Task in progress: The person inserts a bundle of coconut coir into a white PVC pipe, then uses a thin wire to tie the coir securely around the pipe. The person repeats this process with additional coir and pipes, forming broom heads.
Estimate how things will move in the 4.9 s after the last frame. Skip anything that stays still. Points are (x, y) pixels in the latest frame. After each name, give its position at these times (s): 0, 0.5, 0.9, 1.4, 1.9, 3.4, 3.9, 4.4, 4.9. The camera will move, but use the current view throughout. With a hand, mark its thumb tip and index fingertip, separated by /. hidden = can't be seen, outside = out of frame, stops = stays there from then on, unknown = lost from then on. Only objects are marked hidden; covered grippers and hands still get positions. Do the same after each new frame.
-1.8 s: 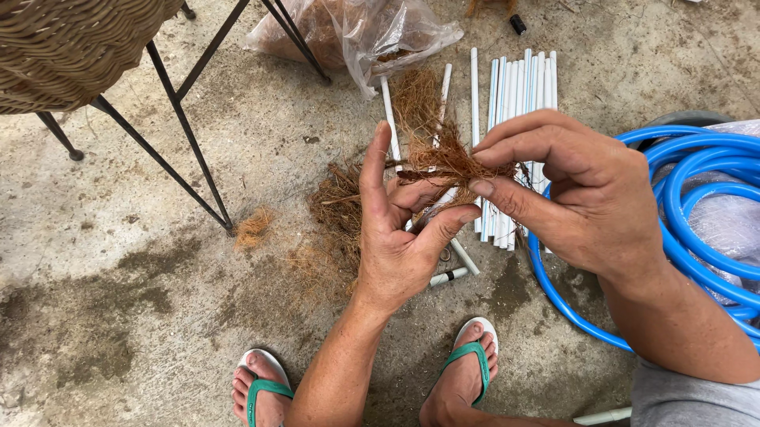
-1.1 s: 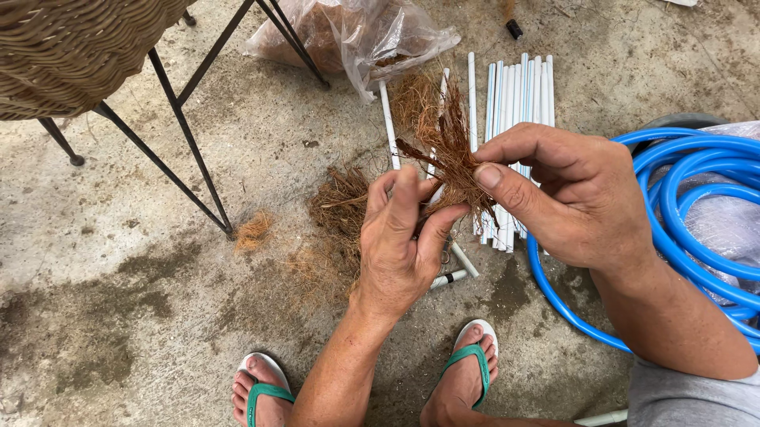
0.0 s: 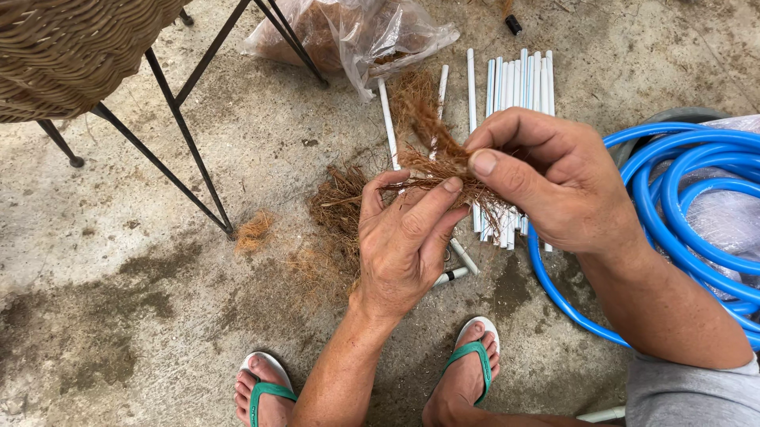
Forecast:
bundle of brown coconut coir: (445, 178) (449, 179) (371, 162) (374, 174) (414, 178) (402, 201) (413, 201) (424, 202) (416, 197)
small tuft of coir fibers: (437, 133) (572, 62) hidden hidden hidden hidden hidden hidden hidden
left hand: (465, 212)/(455, 184) (455, 210)/(447, 182) (374, 197)/(358, 169) (383, 206)/(364, 178) (436, 213)/(429, 188) (424, 240)/(410, 163) (450, 241)/(463, 187) (421, 218)/(420, 176) (408, 215)/(407, 192)
right hand: (486, 165)/(474, 161) (600, 72)/(582, 79) (500, 116)/(499, 122) (420, 148)/(410, 148) (457, 233)/(456, 168) (434, 217)/(427, 188) (431, 232)/(432, 199) (431, 217)/(430, 191) (429, 229)/(435, 178)

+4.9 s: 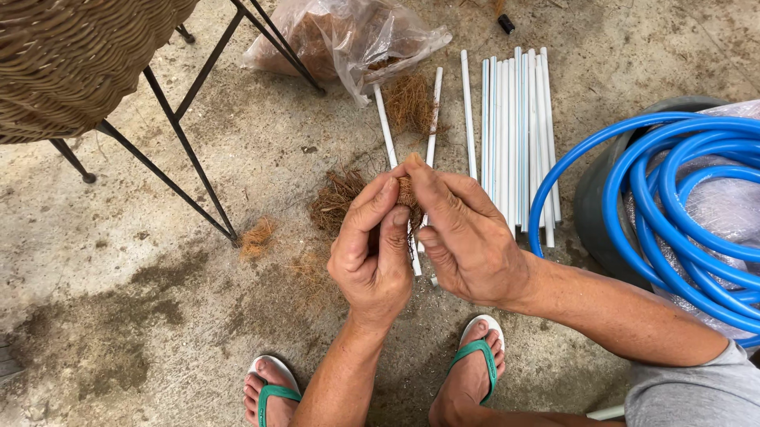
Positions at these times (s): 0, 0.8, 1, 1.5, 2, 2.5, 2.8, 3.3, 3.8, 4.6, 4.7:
bundle of brown coconut coir: (406, 193) (383, 186) (362, 193) (335, 203) (330, 200) (338, 201) (351, 206) (378, 219) (405, 216) (397, 209) (398, 206)
white PVC pipe: hidden hidden hidden hidden hidden (355, 256) (357, 261) hidden hidden (386, 236) (390, 226)
left hand: (400, 212)/(397, 189) (379, 208)/(371, 191) (352, 215)/(349, 203) (341, 218)/(325, 221) (346, 209)/(319, 213) (348, 219)/(328, 204) (355, 229)/(337, 207) (391, 232)/(385, 206) (410, 227)/(400, 195) (367, 214)/(371, 166) (376, 214)/(364, 156)
right hand: (419, 224)/(421, 174) (394, 215)/(393, 187) (383, 233)/(373, 195) (361, 258)/(345, 213) (366, 269)/(347, 222) (391, 225)/(383, 201) (386, 214)/(366, 184) (412, 227)/(385, 206) (426, 221)/(403, 202) (438, 201)/(407, 195) (438, 199)/(408, 192)

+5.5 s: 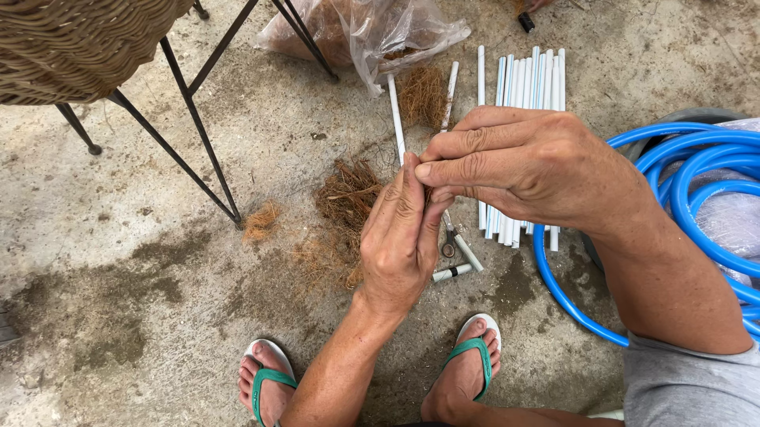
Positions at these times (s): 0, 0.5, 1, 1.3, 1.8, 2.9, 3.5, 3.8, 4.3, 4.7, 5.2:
bundle of brown coconut coir: (427, 192) (426, 186) (397, 183) (377, 185) (350, 181) hidden (348, 165) (341, 185) (314, 205) (305, 197) hidden
white PVC pipe: hidden hidden hidden (367, 232) (349, 240) hidden hidden hidden (335, 252) stops
left hand: (445, 201)/(419, 158) (427, 199)/(417, 163) (403, 199)/(391, 156) (372, 196)/(368, 154) (342, 191)/(361, 148) (335, 151)/(329, 83) (347, 208)/(355, 147) (322, 224)/(353, 176) (302, 241)/(330, 189) (309, 213)/(326, 189) (296, 203)/(329, 183)
right hand: (450, 189)/(424, 168) (442, 198)/(415, 161) (411, 196)/(394, 161) (403, 185)/(369, 158) (364, 190)/(343, 161) (352, 165)/(321, 157) (363, 197)/(326, 181) (340, 220)/(313, 204) (338, 262)/(313, 228) (370, 221)/(350, 190) (317, 227)/(294, 203)

